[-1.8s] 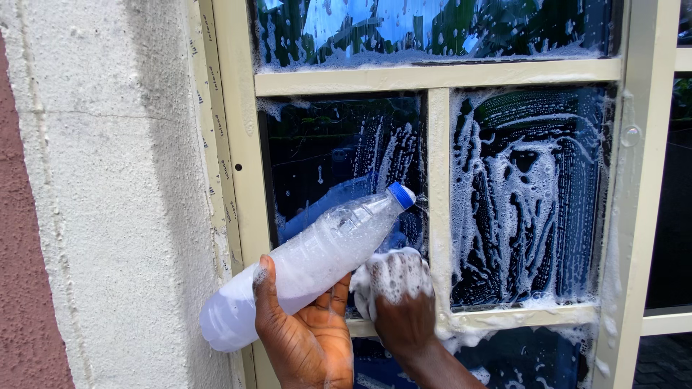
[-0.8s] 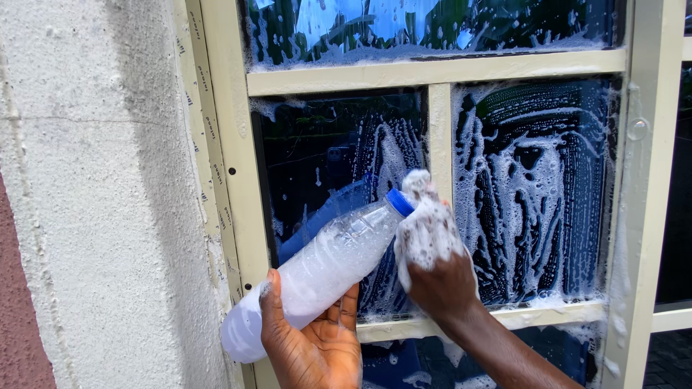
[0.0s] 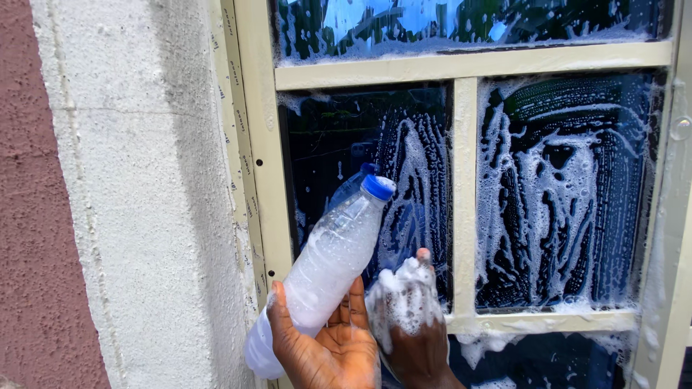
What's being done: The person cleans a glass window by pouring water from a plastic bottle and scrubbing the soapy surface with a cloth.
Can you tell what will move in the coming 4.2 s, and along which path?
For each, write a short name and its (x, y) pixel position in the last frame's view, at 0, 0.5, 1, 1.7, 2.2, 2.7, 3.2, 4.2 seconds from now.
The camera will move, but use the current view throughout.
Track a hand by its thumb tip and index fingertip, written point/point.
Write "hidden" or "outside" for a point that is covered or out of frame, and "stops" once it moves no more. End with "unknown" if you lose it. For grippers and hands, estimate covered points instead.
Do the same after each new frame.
clear plastic bottle of soapy water with blue cap: (322, 274) (318, 261) (317, 261) (222, 76) (292, 61) (382, 14) outside (128, 70)
soapy white cloth: (400, 287) (363, 133) (417, 181) (420, 131) (414, 160) (420, 187) (419, 97) (319, 274)
left hand: (272, 285)/(304, 277) (266, 276)/(304, 270) (267, 276)/(300, 267) (282, 62)/(257, 53) (338, 58)/(304, 46) (447, 47)/outside outside (193, 41)/(110, 41)
right hand: (384, 300)/(393, 272) (326, 185)/(345, 162) (379, 212)/(396, 171) (364, 152)/(409, 116) (383, 183)/(389, 161) (400, 201)/(396, 178) (398, 143)/(398, 147) (320, 291)/(316, 279)

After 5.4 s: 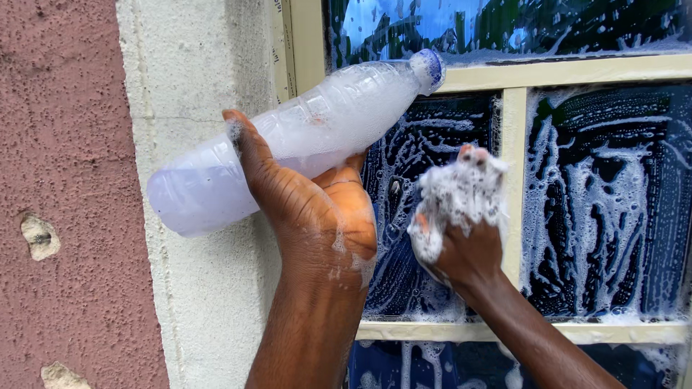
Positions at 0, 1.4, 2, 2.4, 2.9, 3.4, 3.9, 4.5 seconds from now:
clear plastic bottle of soapy water with blue cap: (297, 143) (349, 175) (411, 171) (415, 250) (424, 329) outside outside outside
soapy white cloth: (460, 192) (422, 332) (509, 141) (482, 235) (505, 361) outside outside outside
left hand: (239, 129)/(243, 144) (288, 165)/(291, 158) (339, 175)/(351, 171) (347, 249)/(378, 240) (362, 329)/(392, 317) outside/(434, 383) outside outside
right hand: (421, 220)/(427, 193) (435, 292)/(429, 262) (454, 184)/(473, 157) (453, 274)/(459, 253) outside/(498, 366) outside outside outside

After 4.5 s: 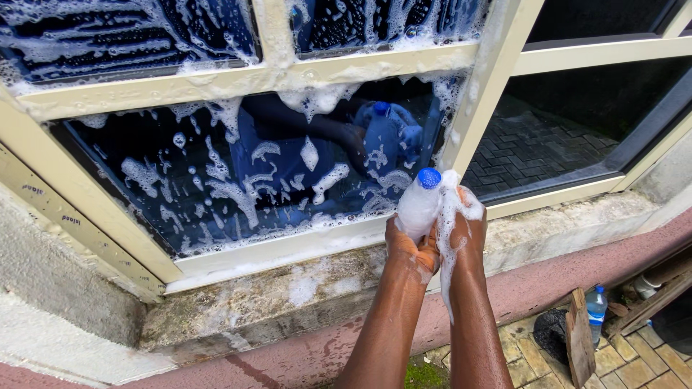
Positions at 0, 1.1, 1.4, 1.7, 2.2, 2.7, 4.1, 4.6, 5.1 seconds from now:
clear plastic bottle of soapy water with blue cap: (418, 209) (395, 224) stops
soapy white cloth: (454, 197) (415, 161) (301, 173) (244, 200) (121, 215) outside hidden hidden hidden
left hand: (387, 211)/(416, 211) (358, 165)/(374, 164) (290, 171)/(294, 154) (243, 212)/(246, 196) (78, 201)/(69, 161) outside outside outside outside
right hand: (453, 183)/(445, 183) (434, 151)/(445, 139) (295, 172)/(309, 149) (245, 182)/(249, 181) (159, 221)/(173, 199) outside unknown

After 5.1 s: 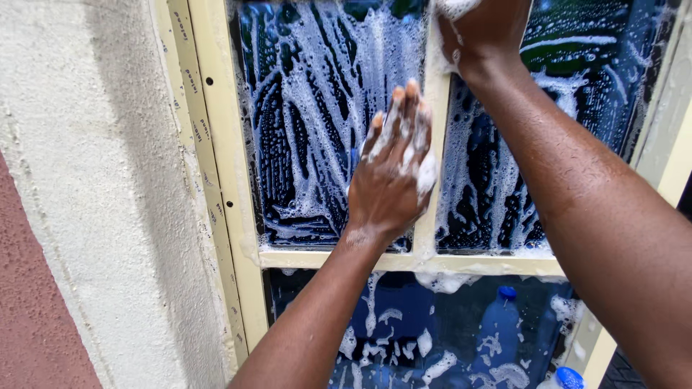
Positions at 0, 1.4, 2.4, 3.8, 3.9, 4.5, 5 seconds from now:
left hand: (433, 157)/(420, 101) (450, 42)/outside (297, 183)/(273, 140) (470, 158)/(455, 98) (469, 96)/(450, 34) (435, 163)/(428, 113) (434, 9)/outside
right hand: (457, 13)/outside outside (467, 0)/outside outside (464, 1)/outside (467, 5)/outside outside

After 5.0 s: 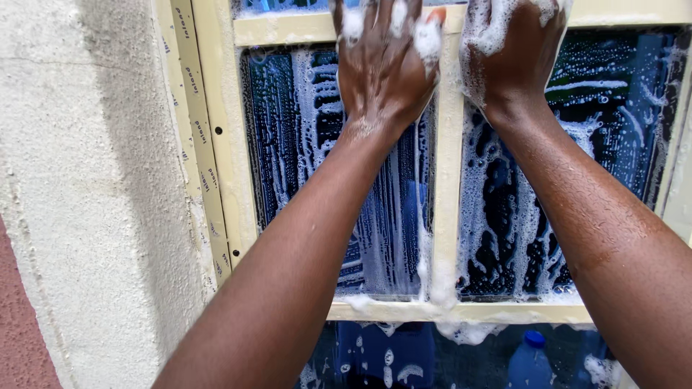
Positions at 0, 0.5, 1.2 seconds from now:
left hand: (439, 51)/(413, 2) (402, 240)/(390, 190) (388, 70)/(368, 17)

